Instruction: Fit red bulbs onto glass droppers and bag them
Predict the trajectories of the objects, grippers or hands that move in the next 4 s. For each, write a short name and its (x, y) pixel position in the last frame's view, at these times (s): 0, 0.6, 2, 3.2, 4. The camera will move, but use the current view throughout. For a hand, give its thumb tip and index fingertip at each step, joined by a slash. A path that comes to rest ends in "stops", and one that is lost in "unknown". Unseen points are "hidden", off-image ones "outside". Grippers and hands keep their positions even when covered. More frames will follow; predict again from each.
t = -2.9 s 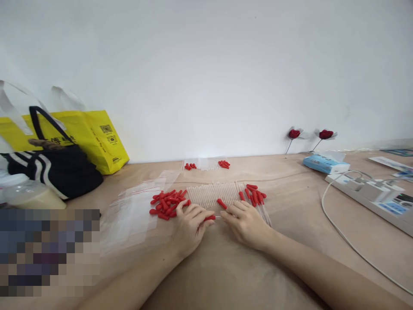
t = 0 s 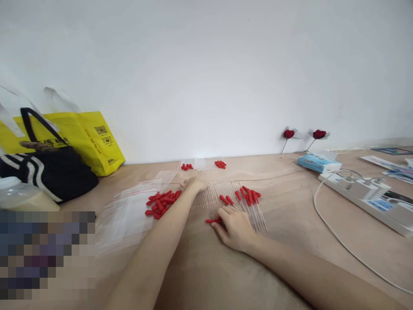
red rubber bulb: (212, 221) (218, 213) (217, 222) (220, 218) (251, 186)
clear glass dropper tube: (206, 189) (201, 205) (199, 224) (202, 223) (247, 208)
left hand: (207, 181)/(202, 180) (202, 202)/(205, 207) (202, 223)/(210, 219) (205, 221)/(207, 224) (231, 226)/(232, 221)
right hand: (214, 224)/(218, 223) (221, 218)/(216, 216) (213, 226)/(207, 225) (214, 223)/(213, 221) (246, 193)/(247, 182)

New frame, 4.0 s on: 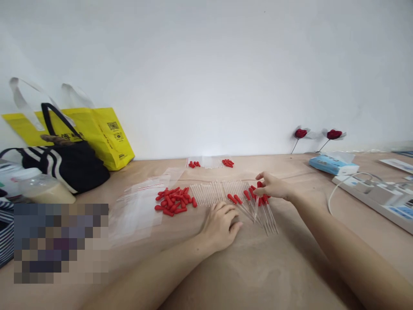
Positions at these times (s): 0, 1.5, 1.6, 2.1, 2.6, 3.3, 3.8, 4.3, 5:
red rubber bulb: (260, 185) (250, 192) (250, 192) (250, 192) hidden hidden hidden hidden hidden
red rubber bulb: hidden (257, 184) (257, 184) (253, 179) (241, 185) (231, 212) stops
clear glass dropper tube: hidden (217, 191) (218, 191) (220, 194) (220, 207) (223, 260) (224, 278) (209, 208) (209, 211)
left hand: (240, 225)/(241, 220) (218, 179)/(211, 177) (216, 178)/(212, 176) (222, 187)/(217, 187) (223, 216)/(227, 208) (220, 247)/(222, 236) (230, 280)/(226, 268) (213, 210)/(216, 210) (214, 212)/(218, 213)
right hand: (255, 192)/(256, 181) (255, 183)/(258, 190) (255, 182)/(258, 189) (253, 178)/(253, 185) (241, 183)/(245, 192) (231, 215)/(226, 214) (230, 215)/(226, 215) (230, 212)/(224, 209) (226, 214)/(221, 212)

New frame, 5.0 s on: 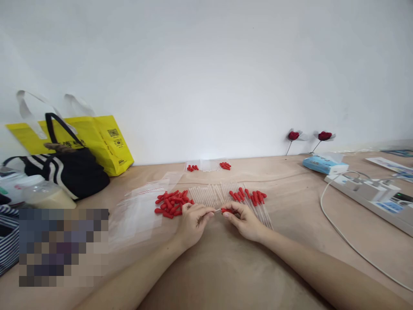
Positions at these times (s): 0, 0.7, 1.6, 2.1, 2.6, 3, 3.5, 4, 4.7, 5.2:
red rubber bulb: (226, 210) (229, 219) (230, 218) (228, 207) (251, 181) (246, 191) (246, 192) (246, 192) hidden hidden
clear glass dropper tube: (208, 212) (210, 219) (211, 220) (212, 215) (258, 203) (256, 212) hidden hidden hidden hidden
red rubber bulb: hidden hidden hidden hidden hidden hidden (263, 193) (264, 189) (233, 194) (221, 208)
clear glass dropper tube: hidden hidden hidden hidden hidden hidden hidden (213, 193) (216, 194) (202, 209)
left hand: (212, 212)/(216, 213) (215, 218)/(217, 222) (213, 217)/(214, 222) (213, 215)/(213, 225) (216, 220)/(220, 225) (218, 226)/(221, 230) (205, 214)/(202, 217) (215, 190)/(213, 190) (220, 189)/(217, 189) (208, 209)/(207, 212)
right hand: (224, 214)/(219, 212) (223, 223)/(219, 221) (221, 224)/(223, 221) (221, 217)/(221, 210) (247, 186)/(252, 175) (245, 194)/(247, 182) (260, 191)/(265, 196) (261, 188)/(269, 195) (238, 197)/(241, 202) (221, 211)/(219, 212)

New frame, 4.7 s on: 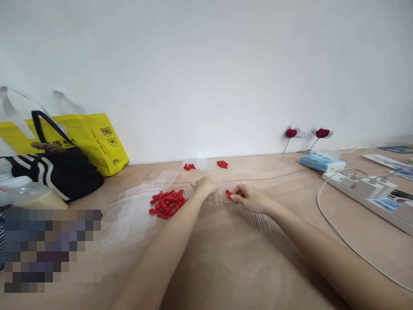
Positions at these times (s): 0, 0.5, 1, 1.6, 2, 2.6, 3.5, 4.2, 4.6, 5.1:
red rubber bulb: (229, 193) (217, 208) (218, 215) (217, 220) (217, 222) (221, 217) hidden hidden hidden hidden
clear glass dropper tube: (213, 193) (197, 209) (199, 216) (199, 221) (199, 224) (202, 221) hidden hidden hidden hidden
left hand: (217, 189)/(214, 189) (203, 210)/(202, 213) (201, 215)/(203, 218) (202, 220)/(205, 223) (202, 221)/(207, 225) (204, 220)/(206, 224) (204, 221)/(211, 222) (247, 227)/(243, 212) (248, 224)/(244, 212) (250, 224)/(246, 209)
right hand: (234, 196)/(238, 202) (217, 212)/(215, 212) (214, 220)/(209, 217) (211, 224)/(210, 225) (212, 227)/(208, 227) (215, 222)/(215, 222) unknown

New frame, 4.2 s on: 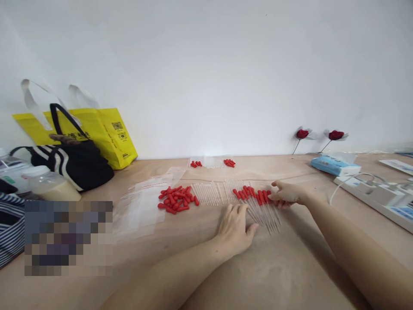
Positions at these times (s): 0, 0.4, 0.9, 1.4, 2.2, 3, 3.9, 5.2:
bunch of red-bulbed glass droppers: (259, 205) (259, 205) (261, 203) (263, 202) (267, 201) (260, 198) (257, 194) (250, 189)
left hand: (255, 227)/(251, 211) (256, 224)/(252, 211) (258, 223)/(254, 208) (264, 221)/(261, 206) (251, 205)/(258, 198) (244, 184)/(245, 191) (237, 187)/(238, 174) (192, 194)/(198, 194)
right hand: (265, 196)/(271, 185) (258, 181)/(263, 184) (241, 183)/(249, 187) (235, 184)/(245, 187) (259, 195)/(265, 184) (255, 205)/(250, 189) (252, 198)/(246, 189) (239, 190)/(239, 188)

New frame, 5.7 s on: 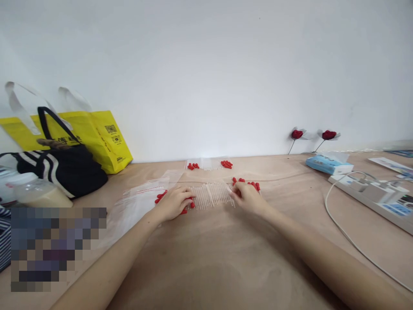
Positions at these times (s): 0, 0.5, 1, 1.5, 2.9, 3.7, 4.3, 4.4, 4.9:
red rubber bulb: hidden (190, 193) (203, 211) (206, 212) (212, 226) (211, 224) (210, 222) (209, 219) (243, 181)
clear glass dropper tube: (231, 195) (226, 214) (228, 209) (226, 214) (227, 225) (228, 222) (226, 222) (226, 221) (251, 199)
left hand: (191, 198)/(197, 200) (196, 191)/(194, 196) (209, 213)/(207, 211) (213, 215)/(208, 210) (216, 226)/(218, 228) (214, 226)/(215, 225) (213, 224)/(216, 225) (211, 220)/(214, 221) (203, 211)/(196, 203)
right hand: (233, 194)/(234, 198) (233, 216)/(224, 215) (232, 212)/(224, 208) (229, 218)/(223, 216) (231, 227)/(227, 229) (229, 223)/(225, 222) (227, 223)/(224, 224) (226, 222)/(224, 222) (245, 188)/(245, 188)

